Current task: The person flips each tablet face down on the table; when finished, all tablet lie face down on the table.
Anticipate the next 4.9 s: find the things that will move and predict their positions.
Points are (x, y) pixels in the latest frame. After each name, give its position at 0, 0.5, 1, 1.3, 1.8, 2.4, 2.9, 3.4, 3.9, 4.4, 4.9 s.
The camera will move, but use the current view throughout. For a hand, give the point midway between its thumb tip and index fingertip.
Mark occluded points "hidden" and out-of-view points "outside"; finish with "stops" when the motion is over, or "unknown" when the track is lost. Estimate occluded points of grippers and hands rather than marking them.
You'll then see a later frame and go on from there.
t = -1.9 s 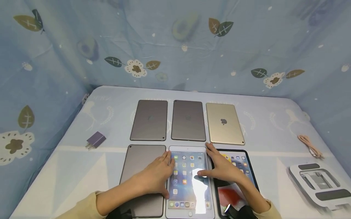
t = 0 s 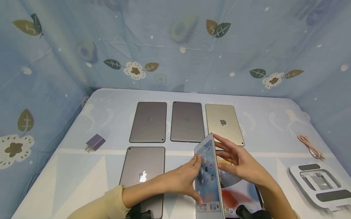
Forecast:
gold tablet with white bezel: (208, 177) (211, 178) (208, 178) (199, 179) (188, 180) stops
left hand: (201, 178) (205, 179) (207, 169) (199, 168) (171, 175) (168, 178) (171, 180) (207, 175) (215, 178) (215, 182) (231, 185)
right hand: (212, 148) (213, 151) (208, 155) (203, 159) (199, 172) (200, 172) (201, 170) (223, 161) (244, 169) (246, 164) (254, 163)

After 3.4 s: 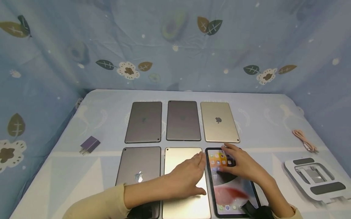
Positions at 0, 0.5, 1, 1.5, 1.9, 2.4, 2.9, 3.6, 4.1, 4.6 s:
gray tablet with black bezel: (231, 181) (231, 181) (231, 179) (233, 179) (241, 178) (243, 178) (246, 178) (236, 177) (223, 179) (230, 180)
left hand: (203, 173) (211, 176) (211, 180) (227, 182) (236, 181) (239, 180) (242, 176) (238, 165) (215, 167) (210, 174)
right hand: (219, 159) (240, 165) (242, 161) (248, 160) (254, 158) (254, 157) (252, 157) (237, 164) (226, 166) (230, 169)

